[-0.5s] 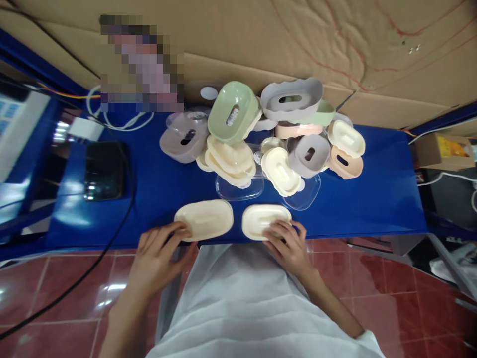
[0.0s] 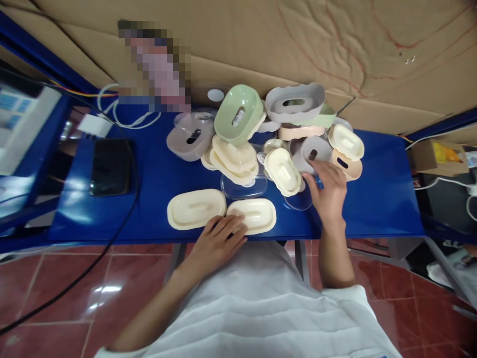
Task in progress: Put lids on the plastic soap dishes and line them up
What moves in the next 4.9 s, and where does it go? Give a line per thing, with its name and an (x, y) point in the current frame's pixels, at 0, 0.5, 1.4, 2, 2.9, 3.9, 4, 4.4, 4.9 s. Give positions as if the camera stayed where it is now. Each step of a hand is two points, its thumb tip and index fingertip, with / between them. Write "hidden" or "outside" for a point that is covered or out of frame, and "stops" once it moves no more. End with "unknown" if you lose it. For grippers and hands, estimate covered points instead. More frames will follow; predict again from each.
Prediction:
cream oval soap dish base: (196, 209) (196, 209) (196, 209) (196, 209) (196, 209) (195, 205) (204, 210) (233, 220) (249, 220)
cream scalloped soap dish base: (252, 216) (233, 215) hidden hidden hidden hidden hidden hidden hidden
grey slotted soap dish tray: (312, 154) (257, 223) (247, 218) (264, 217) (268, 217) (353, 211) (381, 206) (377, 182) (377, 182)
clear plastic lid: (298, 196) (298, 196) (307, 189) (315, 192) (272, 212) (360, 211) (386, 206) (380, 179) (380, 179)
cream scalloped soap dish base: (282, 171) (282, 171) (282, 171) (282, 171) (282, 171) (282, 171) (282, 171) (282, 171) (311, 188)
left hand: (239, 237)/(245, 230) (230, 233)/(240, 221) (234, 238)/(239, 228) (250, 236)/(253, 230) (252, 232)/(259, 222) (212, 229)/(215, 218) (217, 232)/(223, 225) (230, 243)/(245, 240) (238, 237)/(244, 230)
right hand: (307, 176)/(310, 164) (273, 254)/(260, 244) (296, 212)/(291, 204) (329, 212)/(335, 202) (303, 213)/(298, 205) (337, 226)/(366, 218) (361, 214)/(395, 209) (321, 201)/(327, 188) (304, 208)/(300, 199)

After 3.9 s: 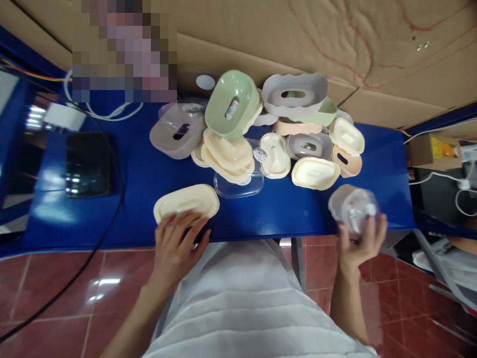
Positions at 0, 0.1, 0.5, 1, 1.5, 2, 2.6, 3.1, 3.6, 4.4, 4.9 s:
cream oval soap dish base: (187, 206) (198, 210) (229, 220) (245, 219) (212, 215) (251, 216) hidden hidden hidden hidden hidden
grey slotted soap dish tray: (350, 208) (378, 202) (375, 177) stops
clear plastic lid: (357, 209) (383, 202) (379, 174) stops
cream scalloped soap dish base: (315, 173) (315, 173) (315, 173) (311, 187) (307, 198) stops
grey slotted soap dish tray: (309, 146) (309, 146) (309, 146) (309, 146) (308, 147) (271, 235) (253, 215) (253, 217) (427, 199) (312, 201) (244, 220)
left hand: (206, 229)/(210, 219) (212, 232)/(218, 225) (226, 243)/(242, 240) (235, 237)/(241, 230) (204, 234)/(210, 227) (241, 236)/(250, 225) (237, 230)/(246, 210) (234, 234)/(240, 210) (245, 229)/(256, 219) (273, 232)/(289, 223) (231, 237)/(239, 222)
right hand: (334, 223)/(363, 215) (358, 210)/(391, 206) (319, 199)/(325, 185) (302, 205)/(298, 196) (310, 163)/(307, 159) (291, 212)/(284, 198) (258, 234)/(255, 211) (258, 236)/(250, 226) (405, 202)/(410, 204) (309, 229)/(313, 215) (264, 178)/(259, 150)

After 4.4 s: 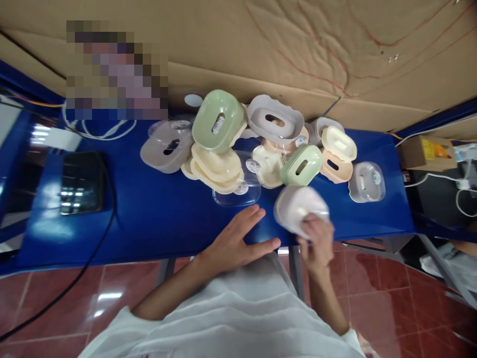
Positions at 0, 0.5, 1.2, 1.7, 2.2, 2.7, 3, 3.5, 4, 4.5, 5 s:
cream scalloped soap dish base: (287, 210) (287, 210) (287, 210) (287, 210) (287, 210) (294, 208) (265, 222) (264, 219) hidden hidden hidden
grey slotted soap dish tray: (301, 211) (234, 232) (236, 229) (241, 232) (396, 201) (386, 197) stops
clear plastic lid: (248, 165) (244, 165) (237, 227) (242, 230) (404, 203) (390, 194) stops
green slotted soap dish tray: (301, 166) (301, 166) (301, 166) (301, 166) (301, 166) (301, 166) (304, 166) (293, 204) (266, 217) (239, 228) (210, 237)
left hand: (263, 243)/(275, 235) (222, 249)/(227, 235) (224, 246)/(226, 222) (227, 249)/(232, 227) (252, 246)/(260, 232) (276, 234)/(284, 222) (245, 238)/(252, 233) (243, 222)/(248, 210) (262, 243)/(269, 231) (236, 248)/(238, 243) (213, 256)/(219, 248)
right hand: (300, 239)/(304, 225) (252, 189)/(245, 163) (246, 243)/(234, 240) (247, 248)/(241, 244) (348, 216)/(405, 215) (373, 203)/(399, 198) (304, 191)/(294, 180) (293, 224)/(295, 213) (270, 240)/(266, 233) (255, 244)/(240, 241) (238, 247)/(222, 240)

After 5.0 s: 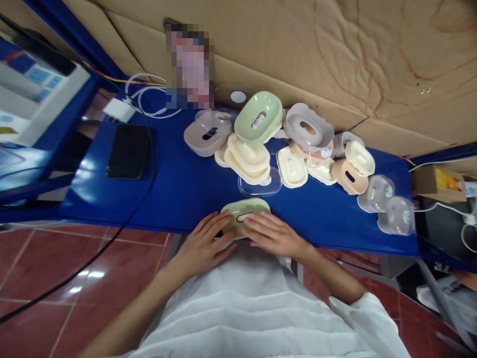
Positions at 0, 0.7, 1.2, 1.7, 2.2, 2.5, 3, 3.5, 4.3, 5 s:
green slotted soap dish tray: (244, 216) (260, 215) (261, 214) (264, 215) (266, 215) (266, 217) (394, 174) (382, 161) (388, 161) (388, 161)
clear plastic lid: (260, 182) (262, 211) (262, 214) (264, 213) (267, 213) (267, 215) (407, 176) (390, 159) stops
grey scalloped soap dish tray: (308, 127) (308, 127) (308, 127) (308, 127) (308, 127) (308, 127) (295, 187) (273, 208) (271, 216) (274, 200)
cream scalloped soap dish base: (292, 167) (292, 167) (292, 167) (292, 167) (292, 167) (292, 167) (292, 167) (292, 167) (286, 193) hidden
left hand: (231, 239)/(238, 232) (243, 231)/(249, 208) (243, 229)/(254, 214) (246, 231)/(253, 212) (247, 228)/(256, 212) (248, 228)/(257, 214) (281, 219)/(296, 203) (260, 222)/(273, 219) (266, 207)/(276, 198) (266, 218)/(269, 215)
right hand: (255, 235)/(243, 225) (276, 233)/(268, 222) (275, 234)/(261, 231) (275, 231)/(263, 228) (276, 234)/(269, 228) (272, 234)/(268, 220) (375, 190)/(415, 172) (386, 169)/(396, 163) (286, 236)/(289, 211) (289, 213)/(282, 201)

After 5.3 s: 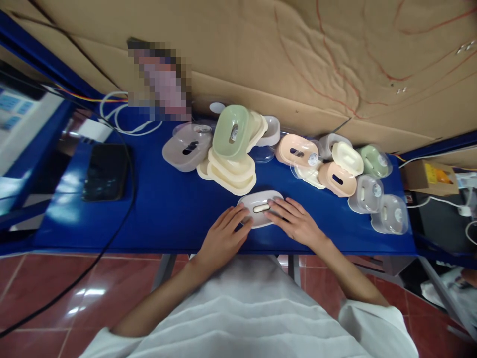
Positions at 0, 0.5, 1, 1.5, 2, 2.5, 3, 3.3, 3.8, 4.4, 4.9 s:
grey scalloped soap dish tray: (261, 208) (256, 209) (256, 218) (256, 218) (253, 219) (252, 218) (324, 199) (412, 182) (397, 182) stops
clear plastic lid: (306, 162) (303, 166) (310, 201) (257, 216) (254, 217) (253, 216) (329, 197) (416, 181) (401, 181) stops
cream oval soap dish base: (232, 169) (232, 169) (232, 169) (232, 169) (232, 169) (232, 169) (232, 169) (232, 169) (232, 169) (244, 213) hidden
peach slotted soap dish tray: (297, 151) (297, 151) (297, 151) (297, 151) (297, 151) (297, 151) (297, 151) (297, 151) (297, 151) (279, 203) (240, 212)
left hand: (246, 229)/(255, 224) (246, 229)/(245, 222) (240, 233)/(243, 225) (242, 233)/(249, 212) (239, 233)/(245, 212) (239, 232)/(244, 209) (238, 231)/(244, 210) (237, 226)/(246, 215) (234, 210)/(244, 198) (237, 231)/(244, 210) (230, 232)/(236, 212)
right hand: (278, 220)/(265, 214) (294, 179)/(301, 158) (299, 217)/(310, 202) (262, 241)/(254, 227) (263, 238)/(250, 228) (258, 239)/(246, 228) (323, 218)/(349, 196) (400, 188)/(427, 182) (369, 180)/(372, 172) (284, 217)/(276, 210) (258, 222)/(245, 216)

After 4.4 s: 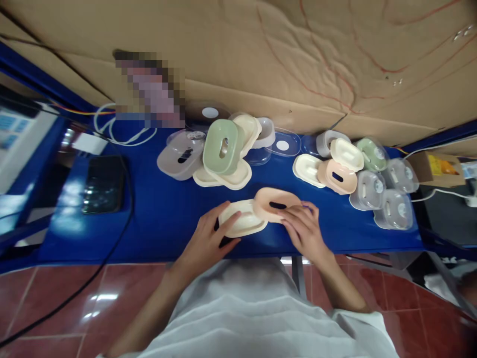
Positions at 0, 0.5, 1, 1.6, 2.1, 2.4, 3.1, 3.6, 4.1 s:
peach slotted soap dish tray: (277, 205) (238, 216) (239, 213) (242, 214) (249, 221) (249, 223) (320, 201) (295, 150) (290, 147)
clear plastic lid: (285, 144) (285, 144) (290, 161) (294, 202) (251, 219) (252, 222) (325, 201) (298, 146) (294, 143)
grey slotted soap dish tray: (264, 132) (264, 132) (264, 132) (264, 132) (264, 132) (264, 132) (283, 157) (277, 201) (228, 213)
clear plastic lid: (257, 155) (257, 155) (257, 155) (257, 155) (257, 155) (257, 155) (257, 155) (257, 155) (270, 203)
left hand: (237, 235)/(242, 215) (230, 237)/(234, 217) (230, 232)/(235, 214) (230, 232)/(234, 211) (238, 239)/(239, 207) (238, 239)/(241, 210) (278, 197)/(290, 173) (264, 216)/(280, 207) (224, 235)/(229, 226)
right hand: (283, 219)/(274, 213) (257, 225)/(244, 220) (292, 163)/(288, 157) (291, 219)/(294, 199) (250, 240)/(241, 225) (252, 239)/(242, 228) (317, 218)/(338, 197) (292, 161)/(301, 139) (278, 219)/(274, 200)

